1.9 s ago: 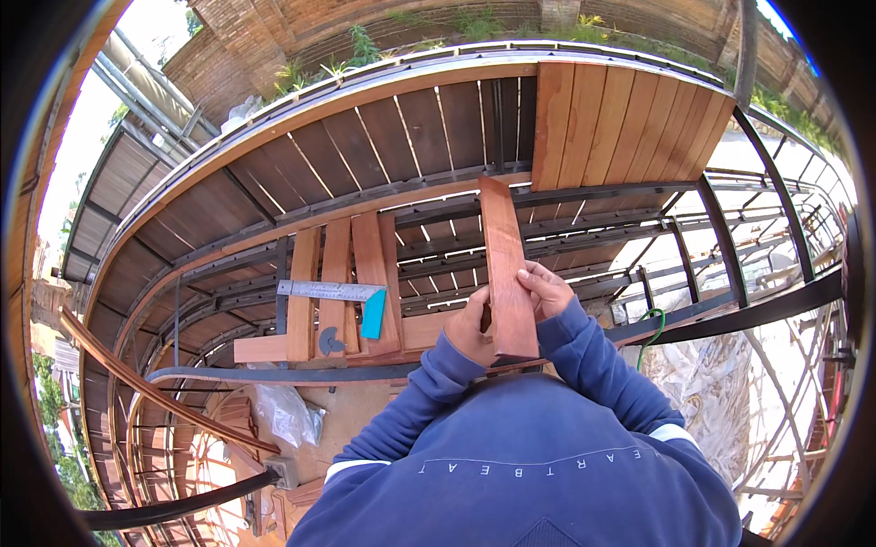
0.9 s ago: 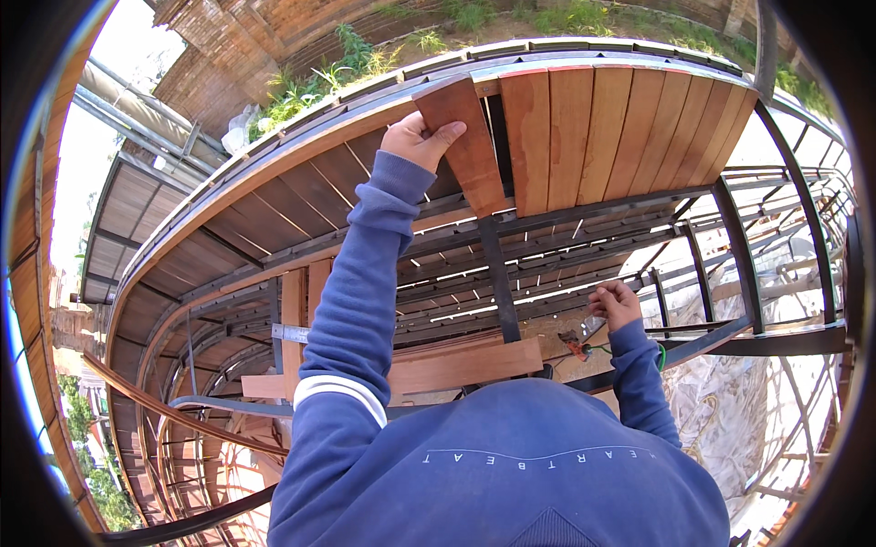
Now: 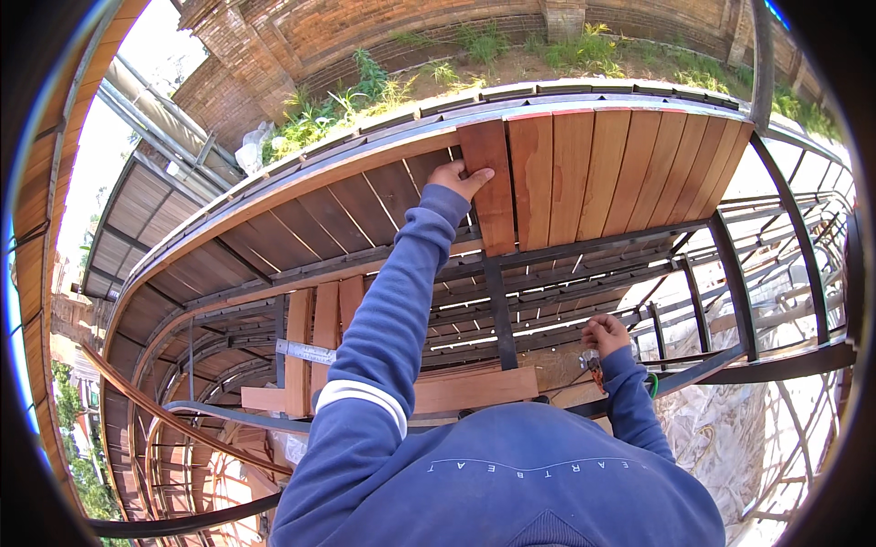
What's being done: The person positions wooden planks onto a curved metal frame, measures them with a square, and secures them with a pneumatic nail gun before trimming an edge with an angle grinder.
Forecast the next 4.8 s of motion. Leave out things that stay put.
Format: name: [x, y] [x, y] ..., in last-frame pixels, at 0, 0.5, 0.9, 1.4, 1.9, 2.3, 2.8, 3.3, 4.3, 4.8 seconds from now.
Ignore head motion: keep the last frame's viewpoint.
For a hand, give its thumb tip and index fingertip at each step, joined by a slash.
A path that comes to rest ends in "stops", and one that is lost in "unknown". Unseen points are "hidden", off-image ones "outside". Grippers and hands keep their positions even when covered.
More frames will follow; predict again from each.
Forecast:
reddish-brown wooden plank: [490, 187] [493, 188] [495, 187] [499, 188] [498, 187] [501, 187] [501, 187] [501, 187] [479, 191] [380, 481]
left hand: [490, 173]/[478, 173] [490, 174]/[483, 177] [489, 170]/[488, 172] [494, 178]/[486, 180] [479, 187]/[461, 190] [428, 381]/[437, 367] [354, 371]/[353, 363] [361, 330]/[356, 323] [462, 185]/[455, 179] [369, 497]/[361, 485]
right hand: [592, 322]/[590, 323] [587, 328]/[585, 330] [586, 327]/[584, 330] [584, 328]/[583, 329] [591, 331]/[590, 332] [581, 349]/[580, 347] [553, 388]/[554, 383] [555, 384]/[558, 381] [543, 391]/[548, 390] [486, 440]/[469, 424]

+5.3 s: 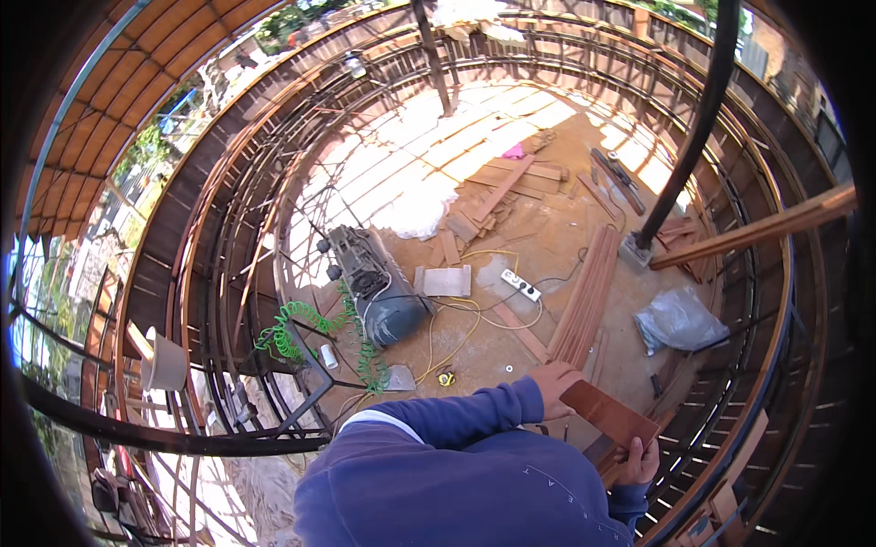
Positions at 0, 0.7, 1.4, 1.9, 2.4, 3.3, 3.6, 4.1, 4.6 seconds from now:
reddish-brown wooden plank: [610, 414] [546, 294] [534, 186] [558, 122] [570, 135] [596, 168] [607, 175] stops
corded angle grinder: [619, 168] [619, 168] [619, 168] [619, 168] [619, 168] [635, 179] [640, 203] [635, 201] [631, 193]
left hand: [569, 412]/[580, 373] [538, 313]/[528, 279] [534, 194]/[527, 173] [562, 122]/[557, 111] [572, 133]/[568, 129] [595, 168]/[601, 163] [610, 181]/[619, 174] [614, 201]/[619, 203] [612, 192]/[615, 201]
right hand: [639, 436]/[634, 435] [576, 278]/[571, 284] [561, 178]/[560, 184] [622, 137]/[621, 139] [622, 174]/[625, 179] [628, 186]/[635, 189] [626, 205]/[632, 212] [623, 197]/[628, 205] [635, 201]/[627, 194]

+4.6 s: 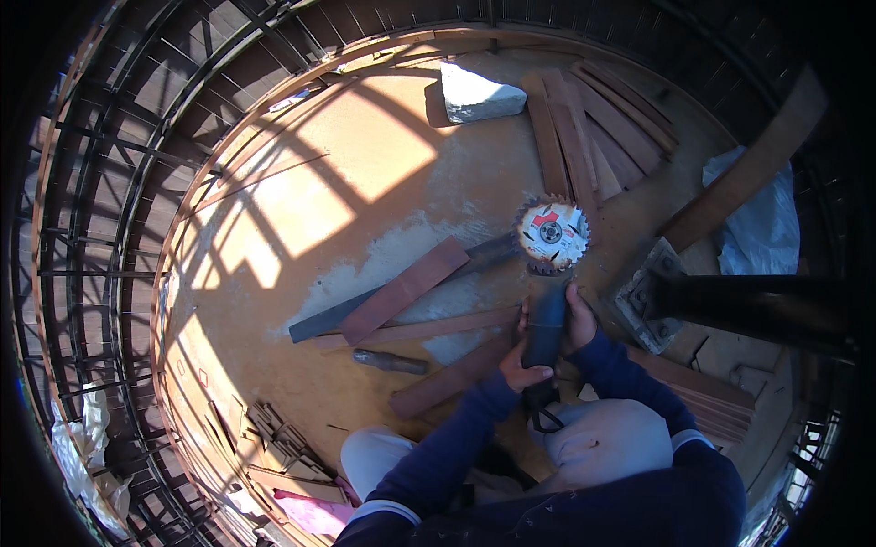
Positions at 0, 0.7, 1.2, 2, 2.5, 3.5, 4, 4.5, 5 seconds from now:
reddish-brown wooden plank: [404, 290] [404, 290] [404, 290] [463, 258] [473, 263] stops
corded angle grinder: [547, 290] [566, 282] [569, 276] [604, 260] [599, 262] stops
left hand: [546, 373]/[552, 348] [583, 358]/[557, 328] [578, 345]/[549, 311] [467, 280]/[459, 244] [498, 268]/[480, 239] stops
right hand: [577, 279]/[529, 297] [602, 273]/[564, 282] [570, 274]/[567, 277] [601, 278]/[606, 262] stops

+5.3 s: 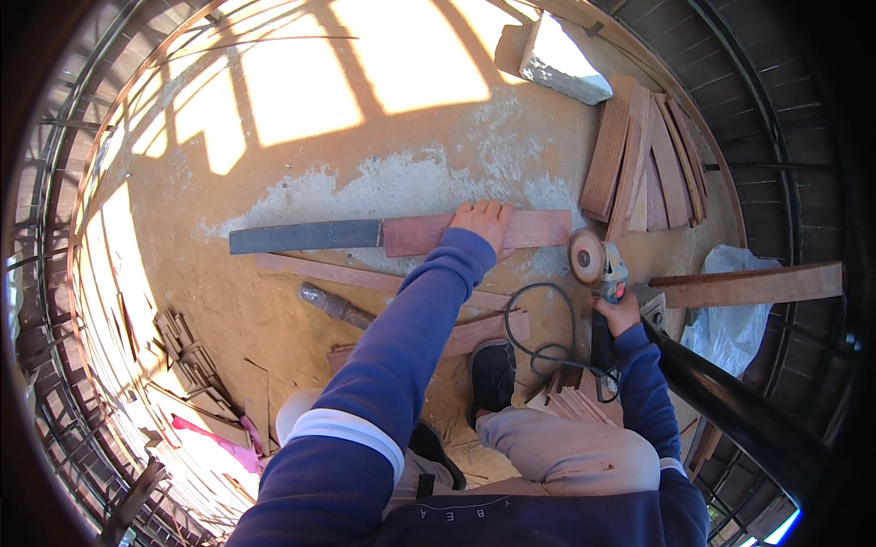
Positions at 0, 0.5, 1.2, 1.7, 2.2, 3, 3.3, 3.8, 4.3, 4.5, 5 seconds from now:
corded angle grinder: [606, 282] [607, 281] [623, 291] [609, 287] [603, 284] [602, 281] [601, 280] [603, 274] [605, 264] stops
right hand: [595, 300]/[605, 287] [593, 301]/[605, 287] [608, 306]/[616, 295] [595, 304]/[606, 292] [591, 301]/[602, 291] [589, 299]/[601, 287] [589, 297]/[600, 286] [590, 292]/[599, 285] [590, 283]/[601, 275] stops

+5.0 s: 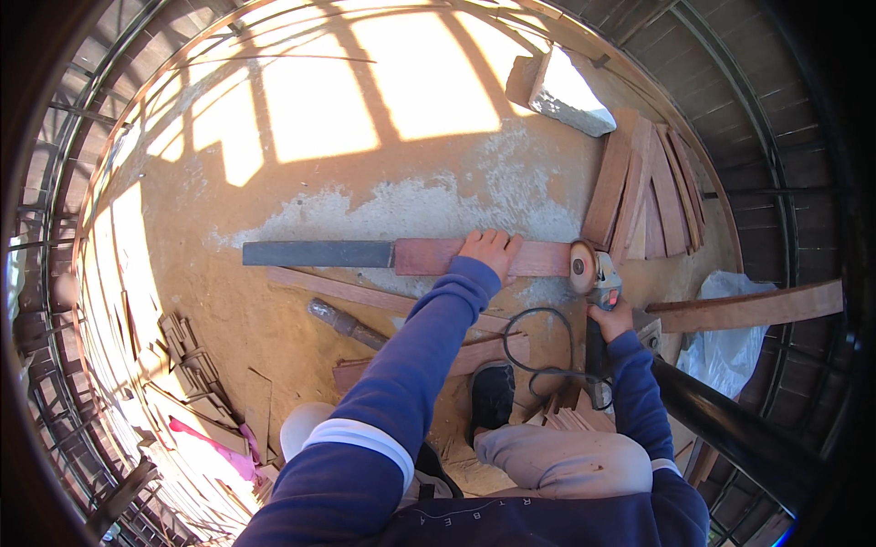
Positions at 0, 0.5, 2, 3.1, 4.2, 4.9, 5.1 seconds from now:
reddish-brown wooden plank: [483, 257] [484, 256] [478, 253] [392, 343] outside hidden hidden
corded angle grinder: [601, 289] [601, 285] [603, 237] [533, 175] [791, 418] hidden hidden
left hand: [511, 275]/[515, 238] [510, 275]/[515, 238] [481, 275]/[477, 232] [379, 370]/[425, 345] outside unknown
right hand: [590, 306]/[598, 296] [589, 303]/[599, 294] [590, 264]/[602, 245] [541, 212]/[548, 185] unknown

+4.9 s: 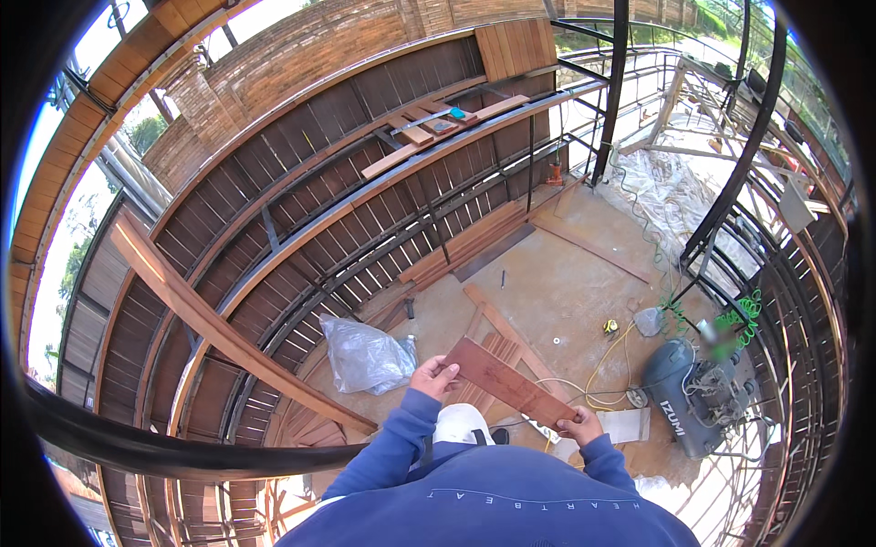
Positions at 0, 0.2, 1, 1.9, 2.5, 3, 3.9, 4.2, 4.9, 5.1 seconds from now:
reddish-brown wooden plank: [509, 384] [558, 349] [574, 161] [479, 58] [468, 62] [471, 57] [464, 70] stops
left hand: [453, 367]/[454, 361] [525, 318]/[526, 312] [569, 138]/[566, 133] [475, 53]/[471, 53] [463, 58]/[458, 57] [464, 53]/[456, 52] [473, 82]/[464, 83] stops
right hand: [558, 424]/[561, 414] [583, 395]/[586, 387] [598, 203]/[597, 201] [578, 91]/[578, 90] stops

